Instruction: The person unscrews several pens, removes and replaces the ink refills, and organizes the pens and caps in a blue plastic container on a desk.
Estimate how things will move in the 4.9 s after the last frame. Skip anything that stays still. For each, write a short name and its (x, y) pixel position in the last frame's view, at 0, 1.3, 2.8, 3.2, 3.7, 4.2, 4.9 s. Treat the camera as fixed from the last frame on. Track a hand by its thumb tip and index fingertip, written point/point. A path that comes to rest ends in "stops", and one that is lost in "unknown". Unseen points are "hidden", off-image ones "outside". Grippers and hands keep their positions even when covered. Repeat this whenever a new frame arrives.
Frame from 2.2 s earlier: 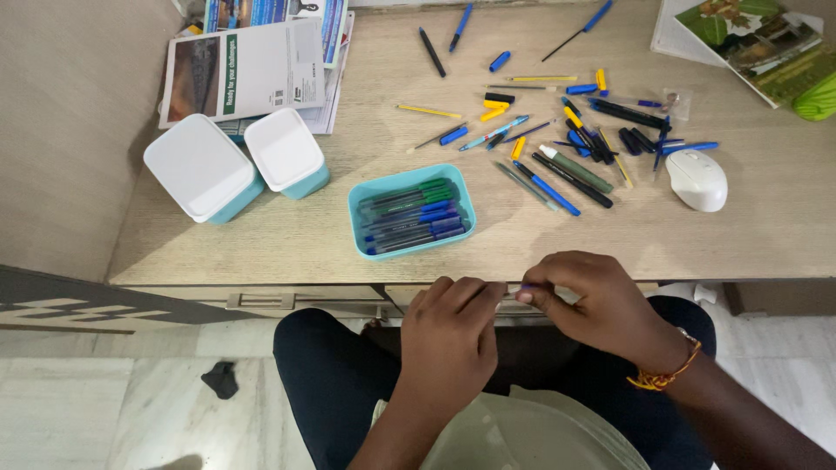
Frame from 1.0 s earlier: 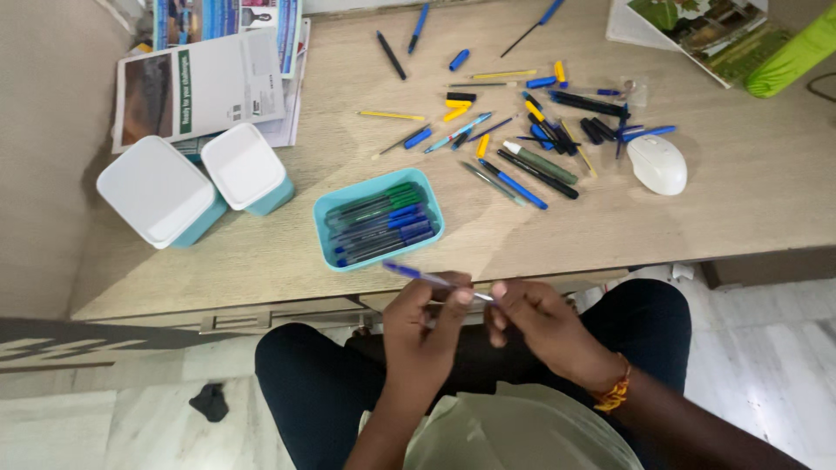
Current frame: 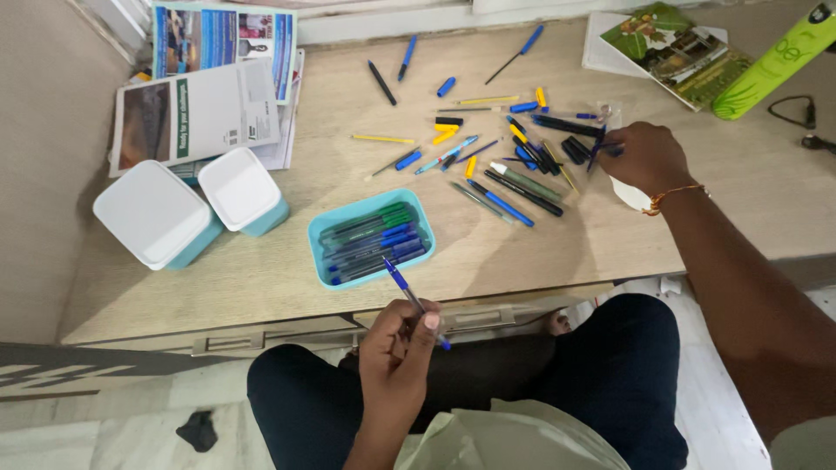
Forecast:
clear pen with blue grip: (415, 302) (456, 282) (369, 240) (379, 221) (380, 235) hidden hidden
translucent blue pen cap: (610, 148) (541, 239) (382, 222) hidden hidden hidden hidden
left hand: (434, 319)/(438, 314) (446, 299)/(447, 276) (355, 259)/(359, 246) (369, 249)/(374, 249) (373, 256)/(368, 259) (399, 266)/(397, 263) (461, 333)/(457, 325)
right hand: (600, 158)/(606, 146) (539, 242)/(530, 223) (486, 236)/(484, 228) (482, 225)/(483, 216) (479, 228)/(479, 221) (483, 228)/(480, 222) (489, 238)/(489, 229)

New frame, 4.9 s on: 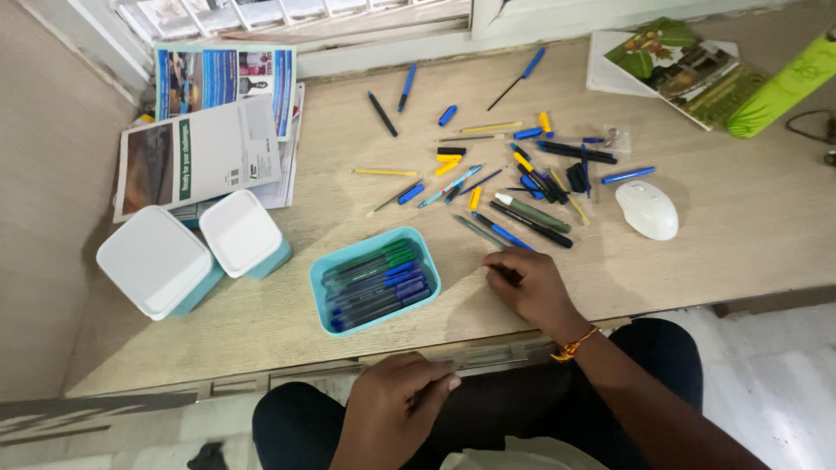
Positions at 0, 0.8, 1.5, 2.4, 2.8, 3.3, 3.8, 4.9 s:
black pen barrel: (553, 185) (553, 185) (553, 185) (553, 185) (553, 185) (559, 191) (558, 207) (449, 327)
blue ink refill: (585, 171) (585, 171) (581, 119) (597, 195) stops
dark ink refill with blue end: hidden hidden hidden (555, 123) (589, 121) (550, 169) (576, 210) (562, 286)
left hand: (454, 384)/(450, 374) (468, 411)/(463, 400) (462, 418)/(458, 409) (463, 408)/(460, 404) (463, 414)/(463, 406) (471, 418)/(472, 411) (470, 399)/(470, 394) (439, 343)/(432, 336)
right hand: (487, 273)/(486, 263) (561, 200)/(558, 180) (587, 153)/(580, 146) (565, 156)/(562, 144) (590, 151)/(590, 140) (546, 205)/(545, 189) (549, 219)/(552, 203) (530, 311)/(523, 299)

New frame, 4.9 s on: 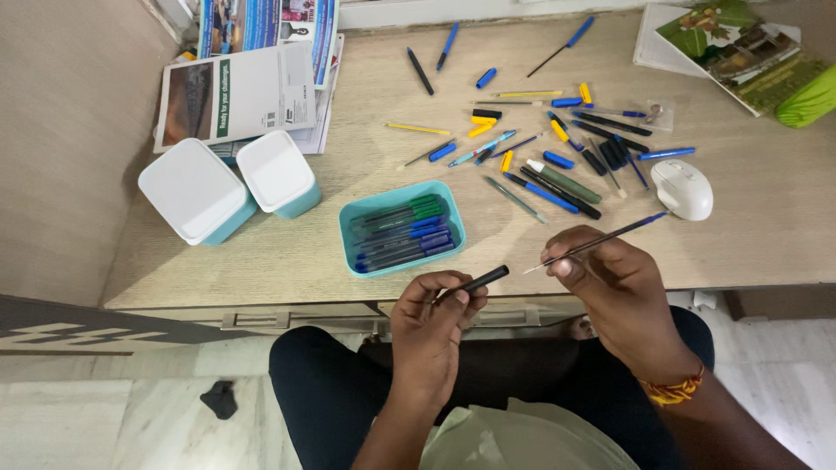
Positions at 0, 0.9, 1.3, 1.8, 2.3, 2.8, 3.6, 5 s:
black pen barrel: (473, 285) (477, 298) (480, 310) (480, 316) (479, 316) (475, 322) hidden hidden
dark ink refill with blue end: (594, 243) (545, 273) (523, 288) (511, 295) (505, 299) (503, 305) (483, 302) (479, 307)
left hand: (466, 292)/(459, 283) (486, 305)/(485, 289) (500, 310)/(498, 296) (504, 307)/(511, 300) (504, 310)/(508, 303) (502, 312)/(506, 316) (480, 309)/(490, 316) (474, 315)/(484, 321)
right hand: (559, 266)/(553, 255) (523, 293)/(547, 303) (516, 302)/(516, 289) (513, 299)/(503, 288) (514, 305)/(508, 296) (511, 312)/(504, 302) (637, 131)/(634, 120) (563, 179)/(570, 168)

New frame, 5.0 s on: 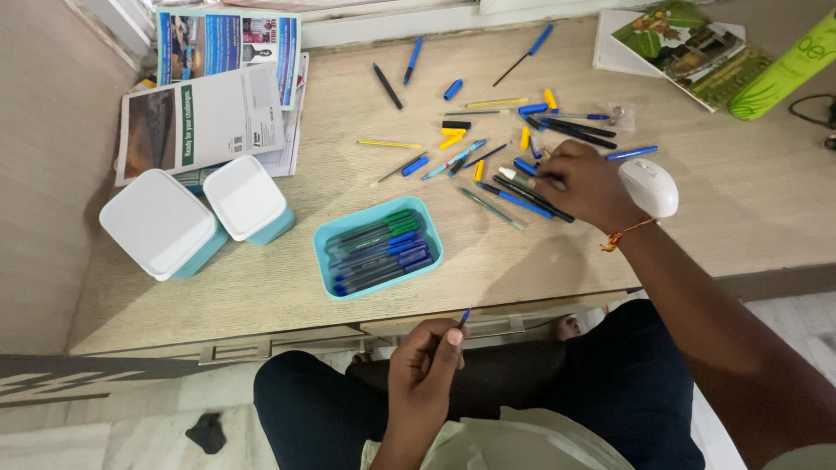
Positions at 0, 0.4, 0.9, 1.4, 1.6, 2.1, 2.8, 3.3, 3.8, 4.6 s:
black pen barrel: hidden hidden hidden hidden hidden hidden (424, 319) (429, 324) (430, 326) (448, 326)
dark pen grip section with blue tip: (458, 164) (458, 164) (458, 164) (458, 164) (458, 164) (470, 196) (495, 264) (481, 281) (491, 279) (476, 308)
dark ink refill with blue end: (461, 324) (458, 322) (462, 322) (460, 323) (462, 324) (438, 327) (441, 302) (445, 308) (447, 310) hidden
bright blue pen with dark grip: (517, 201) (512, 211) (504, 217) stops
black marker pen: (534, 198) (523, 196) (529, 186) (520, 211) stops
grey-green marker with white tip: (525, 184) (526, 190) (542, 176) (547, 196) (549, 205) stops
left hand: (457, 333)/(467, 338) (454, 330)/(465, 335) (459, 331)/(469, 337) (455, 334)/(465, 336) (457, 334)/(467, 336) (436, 339)/(446, 336) (433, 324)/(435, 302) (435, 327)/(440, 307) (436, 330)/(442, 308) (455, 335)/(451, 312)
right hand: (535, 188)/(541, 176) (525, 206)/(537, 190) (533, 193)/(540, 186) (509, 193)/(508, 183) (484, 184)/(471, 171) (469, 180)/(451, 173) (511, 269)/(503, 257) (495, 287)/(488, 277) (497, 290)/(489, 267) (489, 313)/(480, 301)

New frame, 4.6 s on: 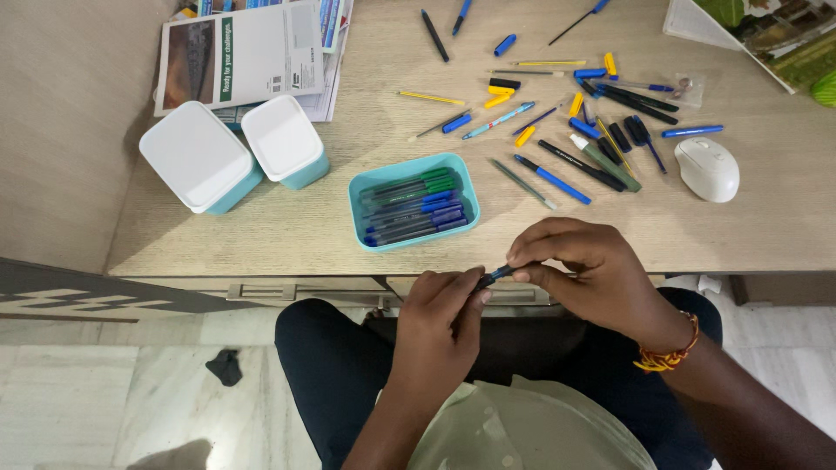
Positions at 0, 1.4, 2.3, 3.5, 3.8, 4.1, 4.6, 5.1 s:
black pen barrel: (478, 285) (486, 291) (488, 289) (488, 289) (487, 290) (484, 290) (429, 282) (422, 284)
dark pen grip section with blue tip: (509, 269) (519, 277) (519, 281) (521, 278) (515, 279) (505, 282) (449, 261) (443, 264)
left hand: (484, 294)/(482, 271) (495, 297)/(492, 284) (491, 298)/(490, 278) (489, 296)/(487, 281) (489, 296)/(486, 280) (480, 298)/(482, 279) (436, 288)/(425, 268) (432, 288)/(423, 267)
right hand: (522, 277)/(515, 263) (524, 297)/(526, 261) (522, 301)/(521, 273) (512, 294)/(516, 272) (516, 294)/(514, 272) (505, 290)/(508, 274) (511, 115)/(511, 111) (514, 91)/(512, 84)

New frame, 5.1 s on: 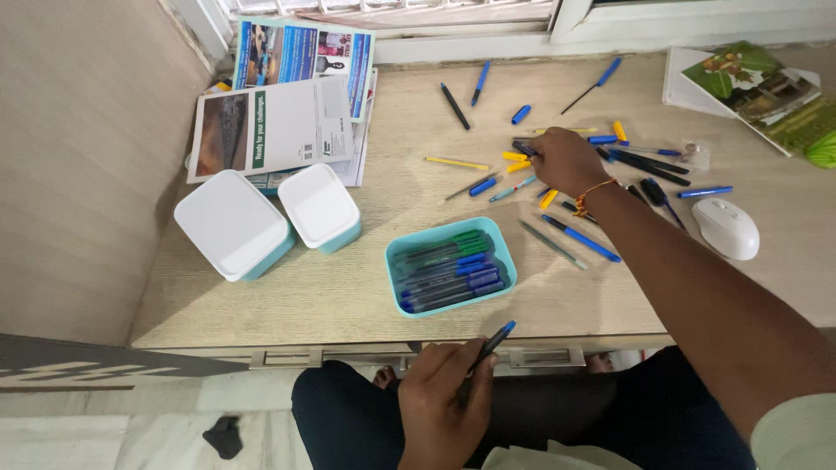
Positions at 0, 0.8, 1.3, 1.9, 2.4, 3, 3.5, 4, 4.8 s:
black pen barrel: (479, 355) (476, 339) (492, 344) (504, 347) (485, 310) (455, 272) (459, 272) (456, 275) (450, 283)
dark pen grip section with blue tip: (502, 334) (497, 315) (514, 321) hidden hidden hidden hidden hidden hidden
dark navy pen cap: (524, 148) (544, 232) (553, 294) (534, 329) (519, 302) (476, 264) (478, 265) (482, 266) (488, 269)
left hand: (490, 359)/(480, 338) (483, 342)/(478, 325) (497, 346)/(494, 326) (510, 352)/(506, 338) (474, 323)/(483, 308) (443, 276)/(455, 271) (444, 274)/(457, 271) (488, 284)/(489, 273) (552, 356)/(550, 354)
right hand: (537, 160)/(534, 154) (561, 234)/(555, 223) (572, 294)/(561, 281) (557, 323)/(546, 313) (544, 312)/(536, 293) (543, 294)/(542, 289) (542, 295)/(542, 290) (542, 297)/(542, 292) (611, 262)/(616, 254)

